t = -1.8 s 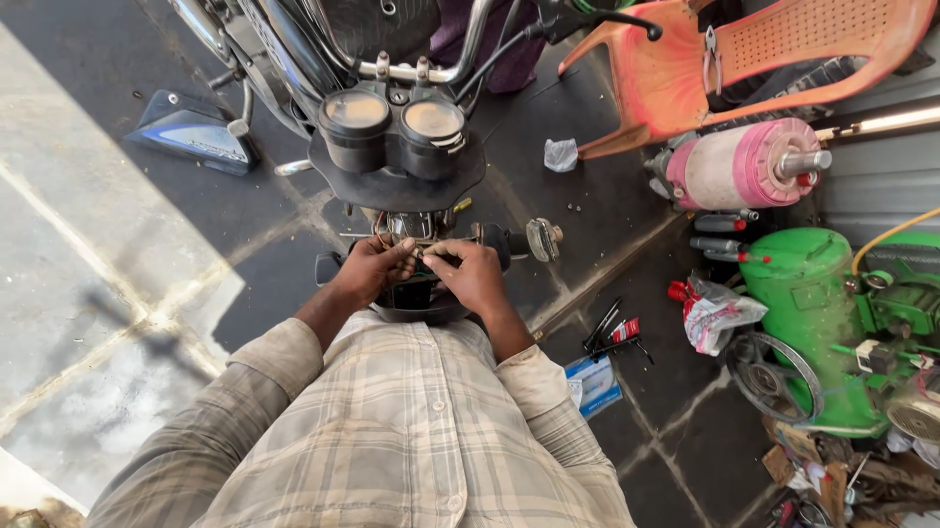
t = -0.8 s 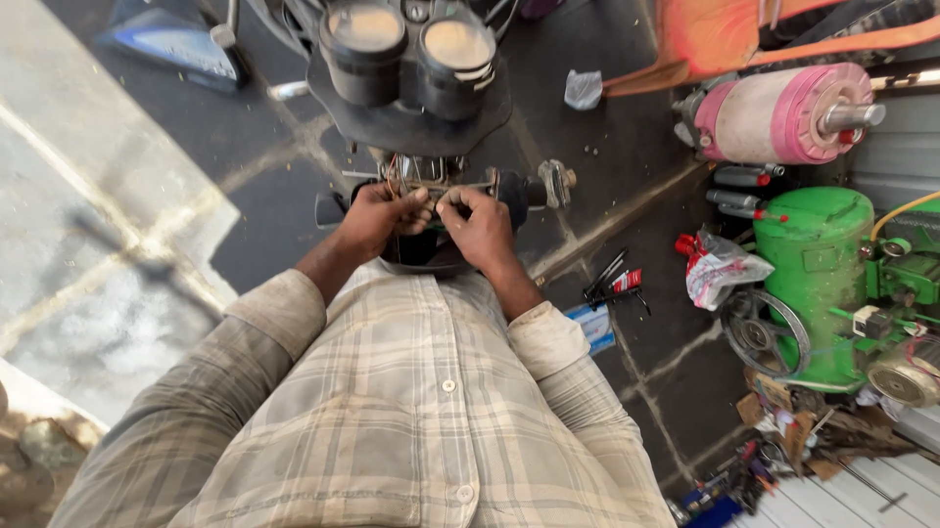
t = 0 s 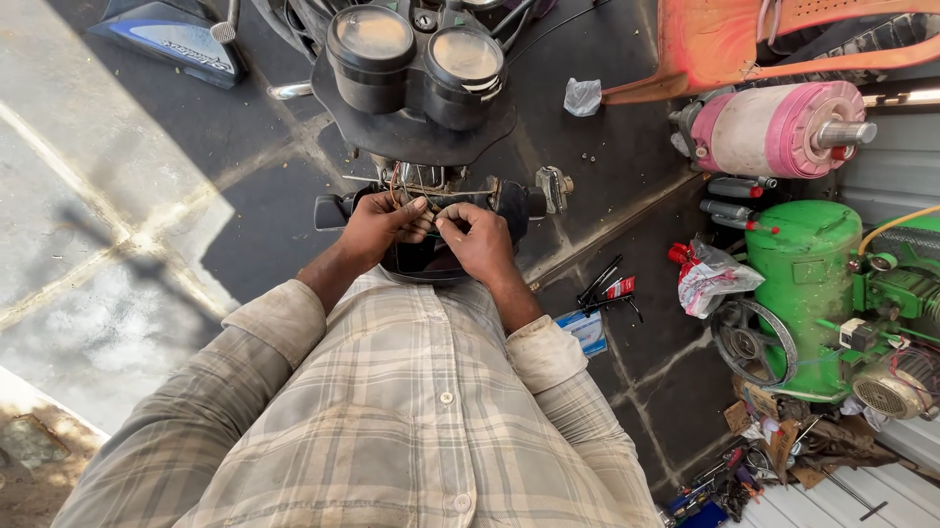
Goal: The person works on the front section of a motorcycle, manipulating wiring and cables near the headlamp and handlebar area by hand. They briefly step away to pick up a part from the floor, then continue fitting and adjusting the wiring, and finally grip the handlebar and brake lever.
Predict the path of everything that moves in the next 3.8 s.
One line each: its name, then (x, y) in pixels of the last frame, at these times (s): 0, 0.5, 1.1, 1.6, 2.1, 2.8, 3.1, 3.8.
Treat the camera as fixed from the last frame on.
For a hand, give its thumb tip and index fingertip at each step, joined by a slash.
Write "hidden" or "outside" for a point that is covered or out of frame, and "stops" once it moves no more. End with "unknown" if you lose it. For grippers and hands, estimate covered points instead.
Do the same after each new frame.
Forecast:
right hand: (439, 220)/(442, 216) (437, 219)/(443, 217) (433, 227)/(442, 223) (434, 219)/(443, 213) (439, 218)/(445, 216) (440, 212)/(445, 207) (446, 209)/(446, 204) (454, 210)/(452, 208)

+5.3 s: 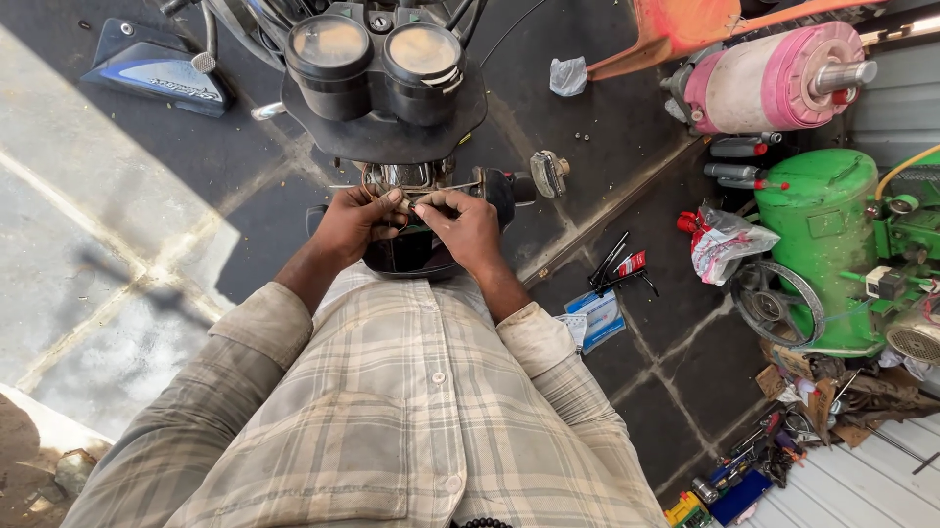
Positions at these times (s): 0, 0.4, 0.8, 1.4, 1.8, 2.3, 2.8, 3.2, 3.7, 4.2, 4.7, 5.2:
left hand: (394, 192)/(401, 200) (404, 195)/(408, 198) (394, 192)/(400, 199) (382, 184)/(392, 193) (361, 55)/(348, 62) (393, 16)/(396, 4) outside (421, 50)/(421, 21) (401, 18)/(396, 3) outside (397, 7)/outside (381, 16)/outside
right hand: (420, 208)/(422, 200) (426, 206)/(427, 205) (424, 206)/(423, 200) (434, 200)/(437, 194) (411, 253)/(432, 247) (418, 250)/(437, 246) (417, 248)/(436, 246) (423, 245)/(441, 243) (423, 238)/(443, 239) (416, 270)/(440, 242) (435, 269)/(450, 244) (442, 278)/(455, 254)

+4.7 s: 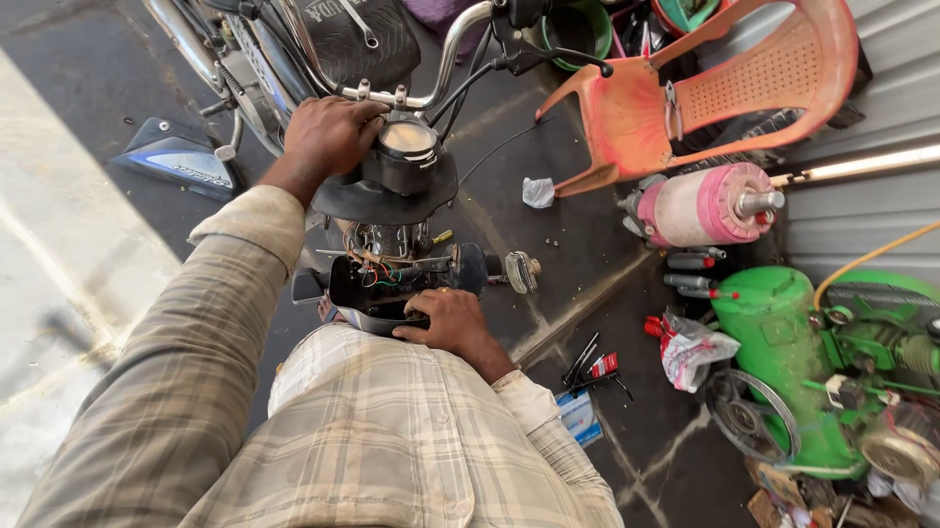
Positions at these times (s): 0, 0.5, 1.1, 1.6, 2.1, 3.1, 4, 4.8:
bundle of coloured headlamp wires: (379, 271) (379, 271) (379, 271) (379, 271) (379, 271) (368, 268) (363, 279) (354, 279)
left hand: (379, 122)/(381, 110) (366, 126)/(367, 114) (380, 130)/(376, 66) (374, 119)/(376, 109) (353, 144)/(358, 128) (352, 258)/(358, 268) (334, 258)/(340, 261) (333, 264)/(337, 268)
right hand: (395, 335)/(411, 314) (402, 345)/(416, 324) (383, 344)/(399, 317) (388, 339)/(401, 318) (391, 307)/(402, 298) (372, 284)/(379, 278) (407, 275)/(411, 270) (381, 281)/(385, 273)

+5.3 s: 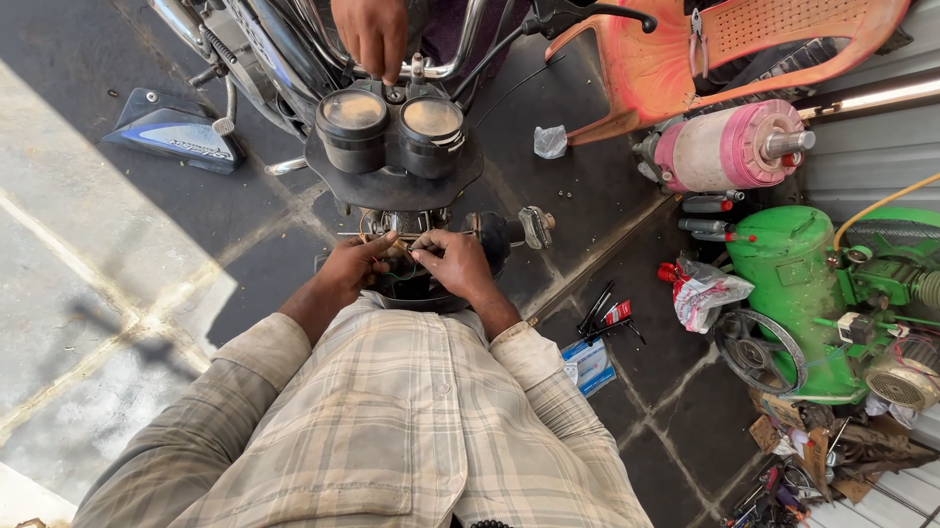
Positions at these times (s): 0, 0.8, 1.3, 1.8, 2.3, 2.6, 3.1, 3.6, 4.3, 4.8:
left hand: (389, 236)/(391, 246) (410, 247)/(411, 253) (402, 236)/(400, 249) (402, 239)/(399, 250) (393, 237)/(396, 247) (375, 240)/(381, 244) (384, 247)/(388, 245) (398, 254)/(396, 242) (400, 249)/(402, 252) (372, 245)/(380, 248)
right hand: (414, 253)/(416, 246) (425, 251)/(425, 248) (425, 251)/(432, 246) (423, 252)/(426, 247) (435, 241)/(436, 236) (426, 243)/(423, 232) (422, 256)/(421, 246) (417, 270)/(424, 262) (418, 271)/(423, 265) (420, 261)/(425, 259)

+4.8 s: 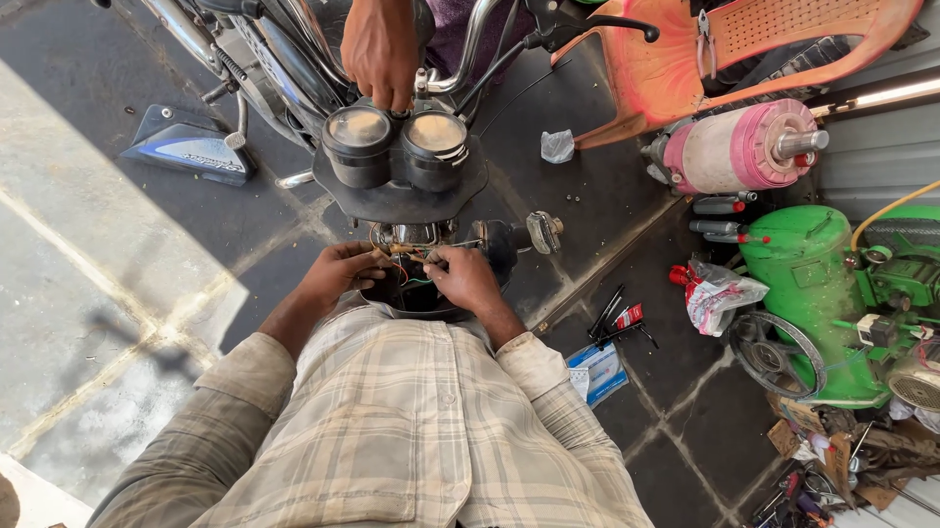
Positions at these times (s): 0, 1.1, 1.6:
left hand: (377, 253)/(385, 256) (392, 186)/(382, 206) (558, 8)/outside

